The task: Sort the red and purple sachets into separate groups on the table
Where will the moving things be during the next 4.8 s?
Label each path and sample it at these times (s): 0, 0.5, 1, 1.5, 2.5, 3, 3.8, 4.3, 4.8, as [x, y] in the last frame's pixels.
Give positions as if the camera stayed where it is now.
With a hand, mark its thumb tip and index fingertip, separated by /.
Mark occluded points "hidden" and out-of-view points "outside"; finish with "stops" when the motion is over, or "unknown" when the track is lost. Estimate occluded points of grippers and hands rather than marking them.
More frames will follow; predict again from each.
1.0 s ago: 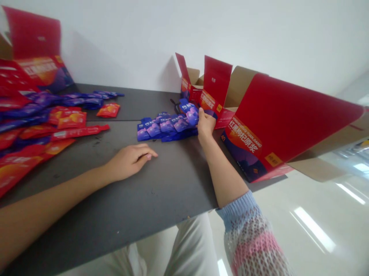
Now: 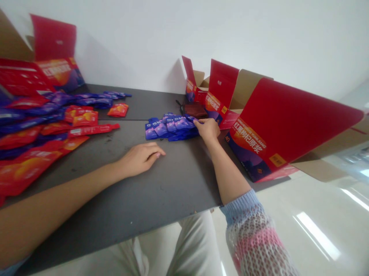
red sachet: [91, 130] [91, 130] [91, 130] [91, 130] [91, 130] [103, 129] [133, 140] [147, 127] [154, 126]
left hand: [160, 154]/[165, 155] [159, 154]/[164, 155] [159, 154]/[165, 155] [159, 154]/[164, 155] [158, 153]/[163, 155] [112, 130]/[107, 127] [135, 131]/[131, 135] [150, 140]/[148, 139] [157, 141]/[155, 137]
right hand: [195, 121]/[199, 121] [199, 118]/[203, 117] [202, 121]/[203, 119] [207, 123]/[210, 119] [212, 120]/[213, 124] [196, 116]/[195, 119] [139, 159]/[138, 143] [146, 144]/[147, 144] [147, 139]/[153, 144]

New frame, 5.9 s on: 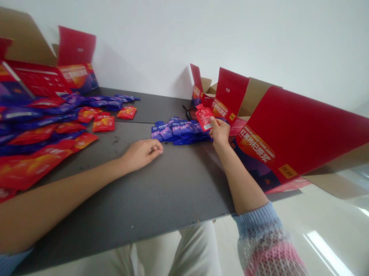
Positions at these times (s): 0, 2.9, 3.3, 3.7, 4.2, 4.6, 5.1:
red sachet: [204, 117] [176, 110] stops
purple sachet: hidden hidden hidden hidden hidden [64, 108] [163, 138]
left hand: [162, 152]/[161, 152] [116, 123]/[117, 118] [110, 125]/[94, 118] [100, 127]/[91, 121] [59, 127]/[39, 124] [86, 113]/[87, 106] [155, 147]/[164, 132]
right hand: [212, 113]/[208, 120] [182, 112]/[185, 116] [186, 122]/[188, 129] [176, 141]/[177, 147] [145, 150]/[146, 153] [158, 142]/[154, 146] [163, 135]/[159, 146]

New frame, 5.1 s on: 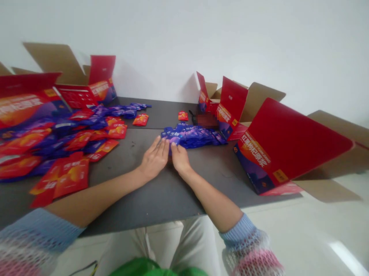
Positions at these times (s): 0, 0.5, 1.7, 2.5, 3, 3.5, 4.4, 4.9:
red sachet: hidden hidden hidden hidden hidden [142, 130] [189, 121] [184, 111]
left hand: [165, 151]/[172, 139] [165, 154]/[170, 147] [156, 151]/[161, 152] [92, 136]/[71, 136] [88, 129]/[63, 128] [136, 137]/[142, 129] [159, 148]/[152, 130] [155, 146]/[151, 133]

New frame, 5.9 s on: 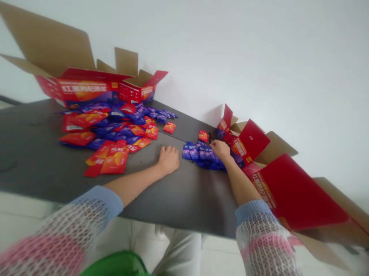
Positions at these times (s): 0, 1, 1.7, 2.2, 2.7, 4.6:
red sachet: [115, 159] hidden [155, 163] [182, 157] [180, 158] [205, 136]
right hand: [212, 146]/[212, 146] [194, 176]/[190, 174] [175, 164]/[174, 164] [184, 156]/[182, 157] [180, 160]/[181, 160] [207, 135]/[207, 138]

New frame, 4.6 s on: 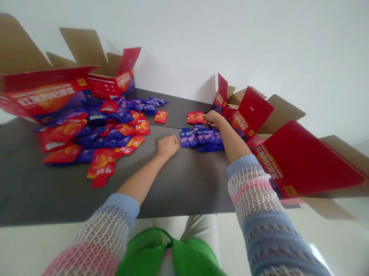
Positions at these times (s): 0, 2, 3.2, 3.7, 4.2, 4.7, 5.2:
red sachet: [103, 165] [156, 156] [182, 142] [187, 146] [195, 129] [201, 117] [200, 116]
left hand: [174, 140]/[175, 142] [154, 149]/[147, 147] [184, 159]/[183, 150] [190, 163]/[185, 161] [180, 152]/[179, 153] [178, 150]/[179, 152] [178, 149]/[178, 152]
right hand: [202, 116]/[203, 119] [165, 159]/[164, 146] [180, 151]/[183, 146] [186, 150]/[190, 143] unknown

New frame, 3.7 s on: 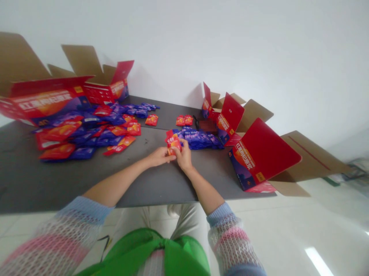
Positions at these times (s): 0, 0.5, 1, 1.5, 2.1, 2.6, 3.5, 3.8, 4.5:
red sachet: [174, 143] [182, 130] [189, 119] stops
red sachet: [122, 145] [122, 145] [122, 145] [122, 145] [122, 145] [122, 145] [122, 145] [137, 145] [163, 152]
left hand: [176, 158]/[173, 158] [168, 150]/[168, 151] [166, 148]/[167, 150] [166, 147]/[167, 150] [138, 133]/[135, 132] [142, 151]/[143, 151] [148, 152]/[152, 153] [143, 148]/[135, 140] [160, 157]/[157, 144]

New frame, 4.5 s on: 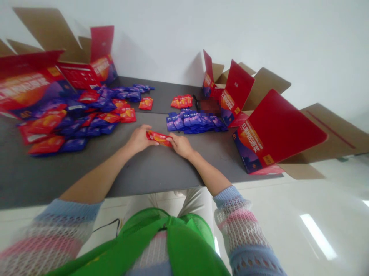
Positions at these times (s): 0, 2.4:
red sachet: [160, 139] [185, 98]
left hand: [158, 144]/[154, 130] [144, 124]/[145, 123]
right hand: [166, 139]/[168, 140] [188, 104]/[189, 110]

